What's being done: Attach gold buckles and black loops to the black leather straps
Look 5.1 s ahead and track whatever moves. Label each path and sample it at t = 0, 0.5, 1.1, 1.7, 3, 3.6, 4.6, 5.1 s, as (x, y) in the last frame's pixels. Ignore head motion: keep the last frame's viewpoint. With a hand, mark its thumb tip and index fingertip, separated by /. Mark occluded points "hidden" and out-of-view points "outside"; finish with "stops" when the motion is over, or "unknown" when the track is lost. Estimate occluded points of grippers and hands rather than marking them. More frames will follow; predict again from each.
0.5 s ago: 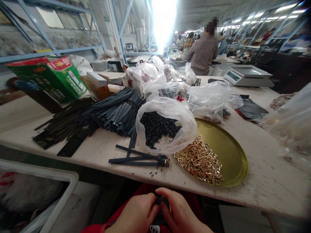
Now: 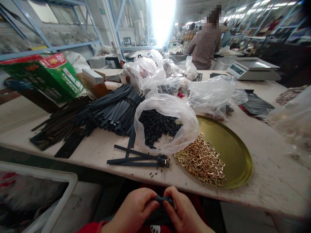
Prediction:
black leather strap with gold buckle: (160, 200) (159, 204) (159, 216) (162, 215) (153, 194) (137, 157) hidden hidden
black leather strap: (131, 141) (131, 141) (131, 141) (131, 141) (131, 141) hidden (119, 175) (141, 167)
left hand: (156, 202)/(157, 207) (155, 198)/(160, 202) (157, 211)/(160, 216) (157, 220)/(160, 226) (152, 199)/(152, 205) (134, 143)/(133, 146) (142, 181)/(145, 187) (143, 157)/(146, 161)
right hand: (164, 202)/(165, 205) (166, 204)/(166, 207) (164, 215)/(158, 200) (161, 218)/(163, 222) (155, 197)/(155, 199) (154, 163)/(150, 159) (155, 164)/(158, 171) (164, 132)/(158, 128)

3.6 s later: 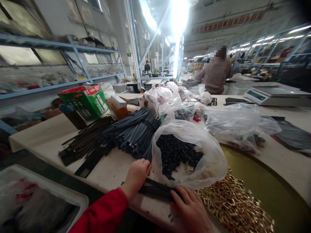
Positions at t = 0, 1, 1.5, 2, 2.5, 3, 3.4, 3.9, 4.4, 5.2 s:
black leather strap: hidden (134, 216) (159, 202) (157, 206) (166, 201) (173, 198) (173, 203) (172, 214) (178, 230) (182, 222)
small black loop: hidden hidden hidden hidden (186, 167) (181, 196) (179, 203) (178, 213) (182, 230) hidden
left hand: (153, 170)/(151, 173) (169, 228)/outside (166, 191)/(169, 197) (165, 198)/(168, 193) (170, 198)/(170, 207) (173, 200)/(170, 208) (174, 207)/(174, 213) (174, 218)/(175, 226) outside (181, 229)/outside
right hand: (175, 200)/(171, 193) (182, 205)/(184, 215) (185, 161)/(178, 155) (190, 169)/(186, 169) (189, 170)/(186, 169) (186, 196)/(188, 196) (181, 210)/(181, 201) (186, 216)/(181, 207) (184, 228)/(185, 228) (221, 201)/(221, 204)

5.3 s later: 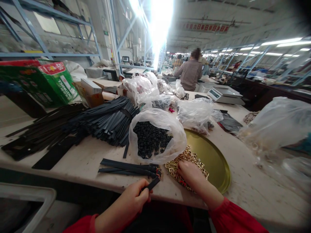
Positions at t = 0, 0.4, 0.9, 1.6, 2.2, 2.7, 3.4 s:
gold buckle: hidden (181, 167) (161, 174) (153, 183) (147, 191) (151, 194) (148, 187)
left hand: (148, 191)/(150, 197) (148, 193)/(149, 201) (155, 183)/(156, 191) (150, 188)/(150, 196) (151, 194)/(147, 196) (153, 196)/(147, 200) (147, 190)/(143, 196)
right hand: (180, 168)/(179, 170) (183, 164)/(183, 167) (161, 175)/(164, 175) (156, 179)/(154, 178) (150, 190)/(149, 190) (153, 188)/(154, 196) (151, 190)/(150, 193)

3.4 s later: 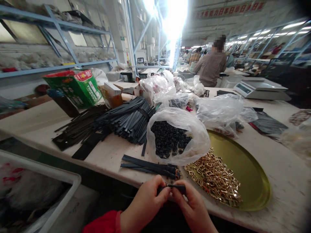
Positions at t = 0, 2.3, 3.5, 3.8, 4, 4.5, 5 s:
black leather strap: (170, 188) (160, 183) (170, 180) (164, 179) (156, 172) (154, 163) (137, 141)
left hand: (168, 189)/(165, 194) (160, 193)/(161, 171) (164, 193)/(165, 175) (160, 185)/(166, 182) (155, 170)/(157, 176) (152, 165)/(152, 171) (137, 140)/(140, 145)

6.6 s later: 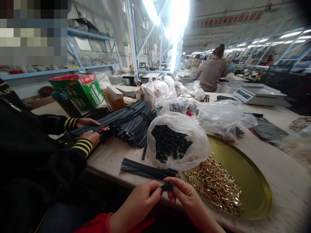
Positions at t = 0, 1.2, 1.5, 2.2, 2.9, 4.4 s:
black leather strap: (164, 188) (163, 193) (167, 197) (164, 213) (165, 209) (167, 223)
gold buckle: hidden (162, 192) (162, 194) (171, 203) (180, 202) hidden
small black loop: (170, 186) (165, 194) (167, 197) hidden hidden hidden
left hand: (161, 189)/(163, 200) (161, 198)/(165, 189) (162, 196)/(160, 195) (167, 205)/(160, 206) (164, 217)/(173, 207) (163, 226)/outside
right hand: (171, 186)/(164, 184) (167, 191)/(168, 194) (181, 192)/(168, 200) (171, 212)/(173, 207) (168, 202)/(171, 205) (171, 227)/(170, 231)

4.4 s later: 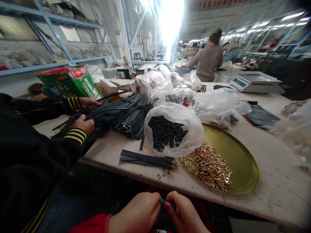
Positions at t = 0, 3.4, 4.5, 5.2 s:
black leather strap: (142, 143) (140, 145) (137, 160) (142, 158)
left hand: (159, 204)/(159, 217) (142, 144)/(143, 146) (143, 153)/(148, 150) (145, 157)/(149, 155)
right hand: (166, 204)/(166, 208) (207, 157)/(202, 150) (170, 144)/(167, 141) (173, 145)/(171, 144)

